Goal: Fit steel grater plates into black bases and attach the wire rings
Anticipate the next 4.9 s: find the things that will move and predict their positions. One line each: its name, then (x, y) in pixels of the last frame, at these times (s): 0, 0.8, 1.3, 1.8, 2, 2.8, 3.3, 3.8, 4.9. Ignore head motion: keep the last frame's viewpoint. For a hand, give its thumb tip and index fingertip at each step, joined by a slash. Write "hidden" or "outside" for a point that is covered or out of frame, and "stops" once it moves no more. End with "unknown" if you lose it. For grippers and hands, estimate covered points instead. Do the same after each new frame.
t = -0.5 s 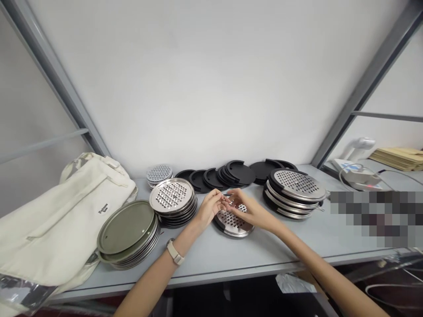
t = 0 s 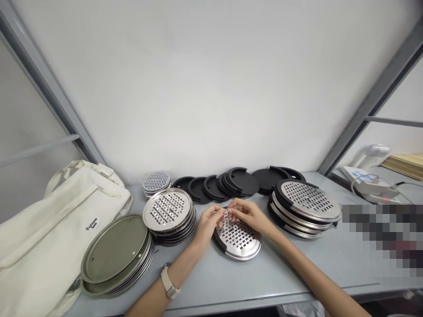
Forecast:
right hand: (229, 211)/(229, 211) (233, 207)/(235, 207) (232, 207)/(231, 213) (230, 211)/(230, 217) (230, 210)/(230, 217) (228, 219)/(232, 222) (233, 225)/(232, 223) (233, 218)/(231, 217) (235, 220)/(233, 220)

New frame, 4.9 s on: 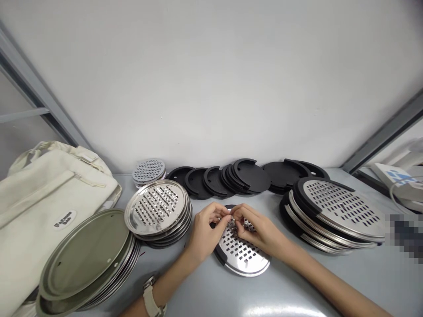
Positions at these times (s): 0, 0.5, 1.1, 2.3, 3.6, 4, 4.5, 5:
left hand: (230, 216)/(229, 215) (226, 213)/(231, 208) (227, 214)/(228, 209) (228, 221)/(230, 220) (230, 219)/(224, 220) (231, 222)/(225, 224) (228, 212)/(216, 213) (231, 214)/(225, 214)

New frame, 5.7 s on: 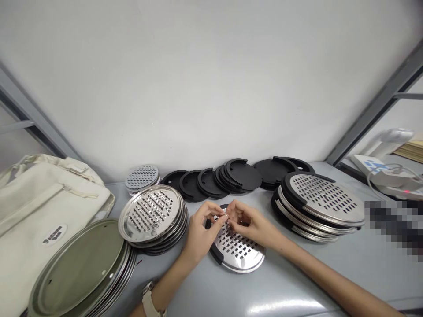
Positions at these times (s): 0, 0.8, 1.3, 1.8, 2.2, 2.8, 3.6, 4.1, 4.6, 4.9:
steel grater plate in black base: (237, 241) (237, 241) (237, 241) (237, 241) (237, 241) (237, 241) (239, 239) (230, 225) (246, 243) (245, 242)
small wire ring clip: (227, 217) (227, 224) (233, 219) (231, 211) (233, 210) (224, 217) (240, 197) (245, 185) (242, 186) (238, 191)
left hand: (225, 217)/(223, 215) (225, 216)/(222, 213) (229, 221)/(226, 216) (219, 210)/(216, 208) (221, 213)/(221, 213) (222, 216)/(220, 213) (236, 239)/(222, 207) (224, 218)/(211, 203) (234, 253)/(248, 242) (241, 273)/(247, 235)
right hand: (228, 221)/(231, 220) (229, 230)/(240, 232) (232, 213)/(241, 227) (229, 212)/(236, 218) (230, 210)/(240, 221) (229, 220)/(229, 223) (240, 200)/(243, 210) (251, 189)/(247, 196) (248, 190)/(246, 198) (244, 193)/(244, 202)

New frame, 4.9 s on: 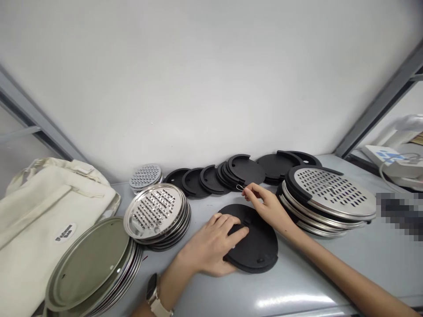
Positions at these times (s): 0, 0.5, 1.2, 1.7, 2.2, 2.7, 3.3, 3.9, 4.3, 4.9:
steel grater plate in black base: (247, 238) (242, 235) (240, 241) (240, 241) (234, 239) (230, 240) (223, 253) (222, 253) (223, 252) (222, 248)
small wire ring clip: (240, 188) (238, 197) (235, 193) (234, 199) (235, 199) (235, 200) (237, 210) (233, 216) (231, 214) (232, 213)
left hand: (244, 268)/(249, 231) (244, 269)/(239, 213) (244, 255)/(237, 213) (245, 248)/(253, 233) (240, 241)/(242, 234) (240, 222)/(235, 213) (236, 227)/(230, 229) (235, 228)/(224, 233) (233, 224)/(224, 231) (232, 220)/(223, 228)
right hand: (246, 189)/(246, 198) (241, 194)/(243, 203) (240, 195)/(240, 202) (238, 199)/(234, 200) (241, 199)/(241, 203) (240, 200)/(237, 197) (234, 206)/(244, 213) (232, 213)/(247, 220) (232, 211)/(246, 220) (231, 209)/(239, 219)

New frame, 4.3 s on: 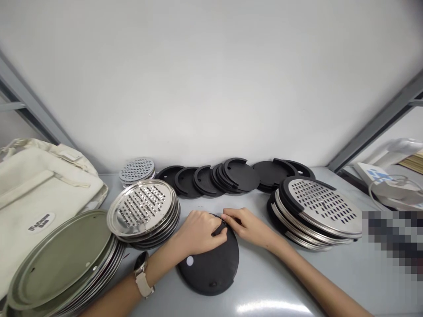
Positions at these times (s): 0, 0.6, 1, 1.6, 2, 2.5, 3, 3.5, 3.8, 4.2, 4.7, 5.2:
left hand: (222, 228)/(212, 234) (221, 224)/(212, 231) (221, 223)/(212, 229) (222, 224)/(212, 230) (222, 224)/(212, 230) (221, 224)/(210, 231) (223, 223)/(213, 230) (215, 218)/(209, 227) (216, 219)/(209, 222) (221, 224)/(215, 227) (220, 212)/(218, 215) (217, 207)/(214, 212)
right hand: (222, 215)/(235, 225) (221, 213)/(229, 224) (220, 212)/(226, 223) (219, 212)/(226, 224) (219, 213)/(227, 225) (221, 213)/(229, 224) (222, 212)/(230, 222) (224, 212)/(235, 222) (225, 208)/(234, 217) (223, 210)/(232, 221) (222, 210)/(229, 221) (220, 214)/(227, 223)

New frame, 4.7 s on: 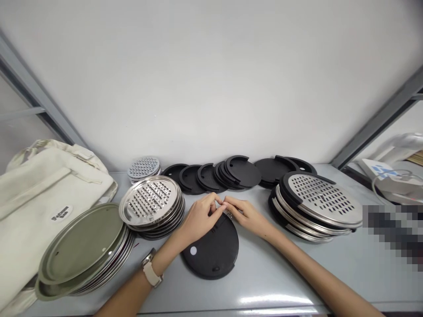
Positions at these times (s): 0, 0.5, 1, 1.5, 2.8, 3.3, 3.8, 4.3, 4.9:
left hand: (223, 205)/(221, 208) (220, 201)/(218, 206) (222, 212)/(215, 216) (225, 220)/(218, 213) (224, 220)/(223, 218) stops
right hand: (225, 204)/(232, 214) (223, 207)/(230, 216) (225, 206)/(235, 220) (225, 212)/(240, 223) (228, 216)/(233, 226) (229, 216)/(231, 227) (227, 216)/(235, 227) (226, 216)/(239, 227) (227, 214)/(240, 225)

